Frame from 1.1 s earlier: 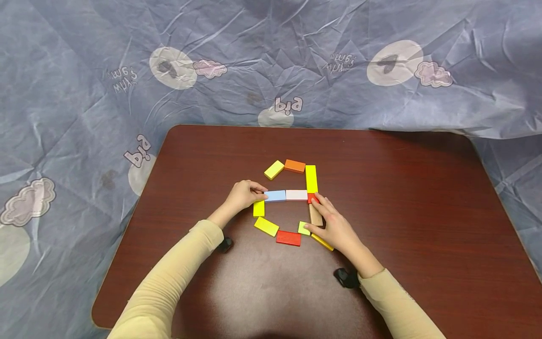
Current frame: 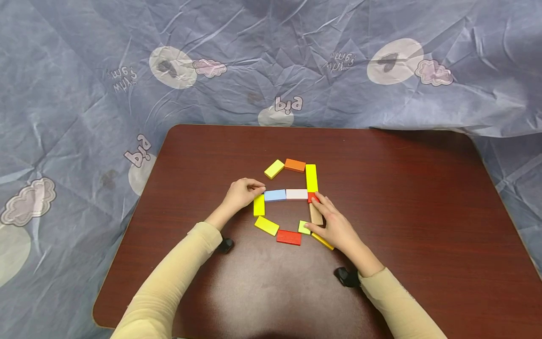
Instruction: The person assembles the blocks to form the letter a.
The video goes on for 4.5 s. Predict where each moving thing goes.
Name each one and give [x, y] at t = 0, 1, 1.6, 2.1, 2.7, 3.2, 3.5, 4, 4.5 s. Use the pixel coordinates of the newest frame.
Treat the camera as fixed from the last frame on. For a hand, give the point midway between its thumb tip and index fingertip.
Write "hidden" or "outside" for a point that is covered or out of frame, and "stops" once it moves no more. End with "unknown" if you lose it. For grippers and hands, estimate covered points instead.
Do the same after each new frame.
left hand: [270, 189] [263, 202] [265, 201] [269, 212] [274, 211] stops

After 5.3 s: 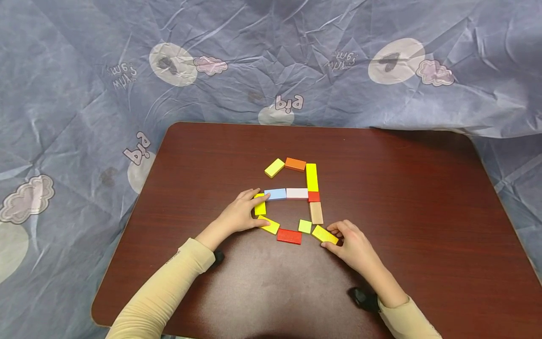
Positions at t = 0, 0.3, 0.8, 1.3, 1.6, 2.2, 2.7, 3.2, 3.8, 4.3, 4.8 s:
right hand: [332, 239] [329, 241] [328, 241] [328, 241] [328, 241] [326, 236] [310, 226] [311, 227] [301, 234] [297, 239] [297, 238]

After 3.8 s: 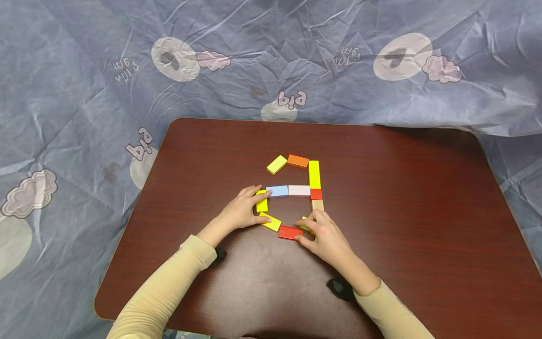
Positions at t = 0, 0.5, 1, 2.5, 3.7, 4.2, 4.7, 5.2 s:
right hand: [303, 232] [298, 237] [299, 236] [325, 196] [307, 162] [306, 162] [288, 162] [282, 163]

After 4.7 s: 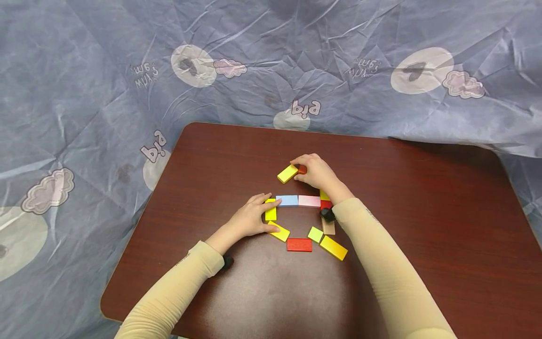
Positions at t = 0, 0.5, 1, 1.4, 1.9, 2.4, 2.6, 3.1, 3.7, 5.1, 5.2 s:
right hand: [299, 170] [294, 172] [294, 171] [295, 170] [295, 170] [296, 165] [307, 159] [318, 169] [317, 172] [330, 178] [330, 177]

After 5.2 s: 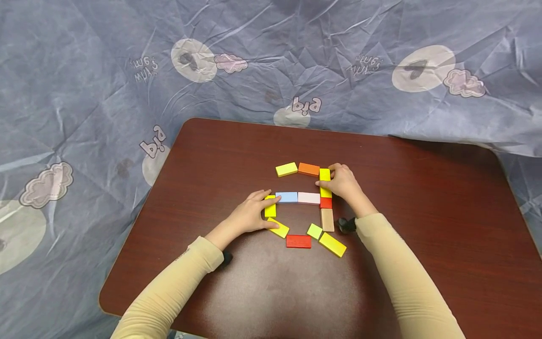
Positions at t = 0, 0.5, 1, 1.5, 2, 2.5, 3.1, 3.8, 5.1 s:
right hand: [330, 175] [330, 175] [330, 175] [329, 176] [326, 168] [316, 170] [316, 170] [294, 167] [334, 174]

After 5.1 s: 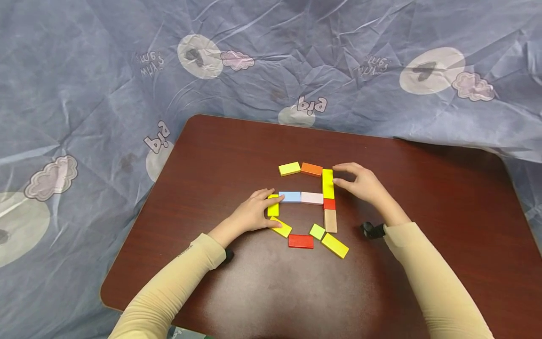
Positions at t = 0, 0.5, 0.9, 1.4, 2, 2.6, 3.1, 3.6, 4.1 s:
right hand: [340, 175] [338, 202] [339, 205] [340, 206] [340, 205] [340, 205] [340, 205] [340, 202] [331, 218]

